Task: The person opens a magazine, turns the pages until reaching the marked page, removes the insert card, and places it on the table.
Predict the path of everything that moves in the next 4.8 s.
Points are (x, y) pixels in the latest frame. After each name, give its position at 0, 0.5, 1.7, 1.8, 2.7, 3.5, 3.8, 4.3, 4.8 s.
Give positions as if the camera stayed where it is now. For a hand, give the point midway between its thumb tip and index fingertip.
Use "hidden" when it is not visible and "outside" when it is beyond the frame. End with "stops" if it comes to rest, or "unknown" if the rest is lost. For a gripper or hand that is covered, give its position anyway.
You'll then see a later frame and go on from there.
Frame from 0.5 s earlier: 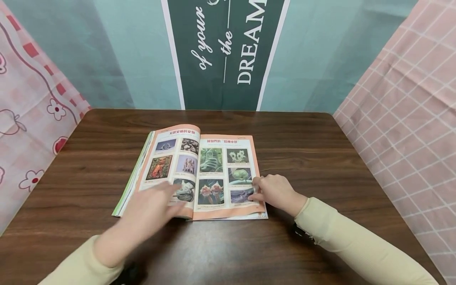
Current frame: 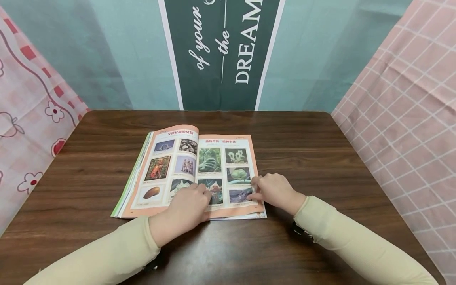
left hand: (212, 210) (227, 207) (245, 192) (244, 188) (175, 168) (118, 204) (120, 213) (124, 218) (128, 204)
right hand: (255, 196) (256, 196) (260, 174) (265, 171) (259, 199) (259, 203) (257, 200) (260, 190) (263, 186)

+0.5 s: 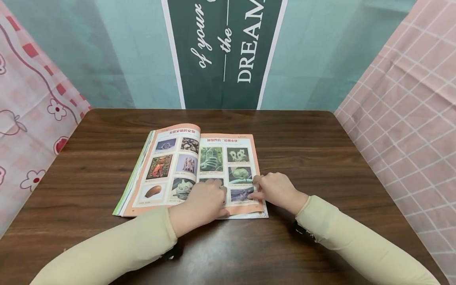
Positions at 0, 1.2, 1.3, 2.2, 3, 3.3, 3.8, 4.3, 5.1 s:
left hand: (228, 207) (247, 192) (245, 188) (176, 167) (120, 203) (122, 212) (126, 217) (129, 202) (237, 178)
right hand: (257, 195) (262, 174) (267, 170) (261, 199) (261, 202) (259, 200) (262, 190) stops

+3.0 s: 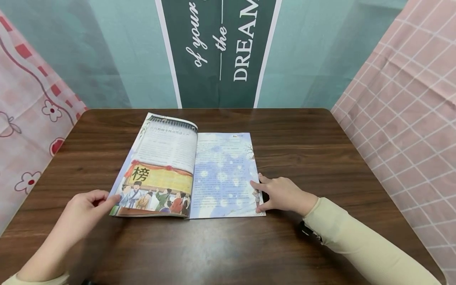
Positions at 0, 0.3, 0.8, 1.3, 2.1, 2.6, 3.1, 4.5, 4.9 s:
left hand: (117, 203) (119, 212) (123, 217) (127, 203) (234, 176) (250, 175) (238, 171) (119, 190) (111, 204)
right hand: (258, 200) (257, 198) (260, 188) (262, 183) (261, 185) (261, 184) (262, 173) (261, 197) (260, 198)

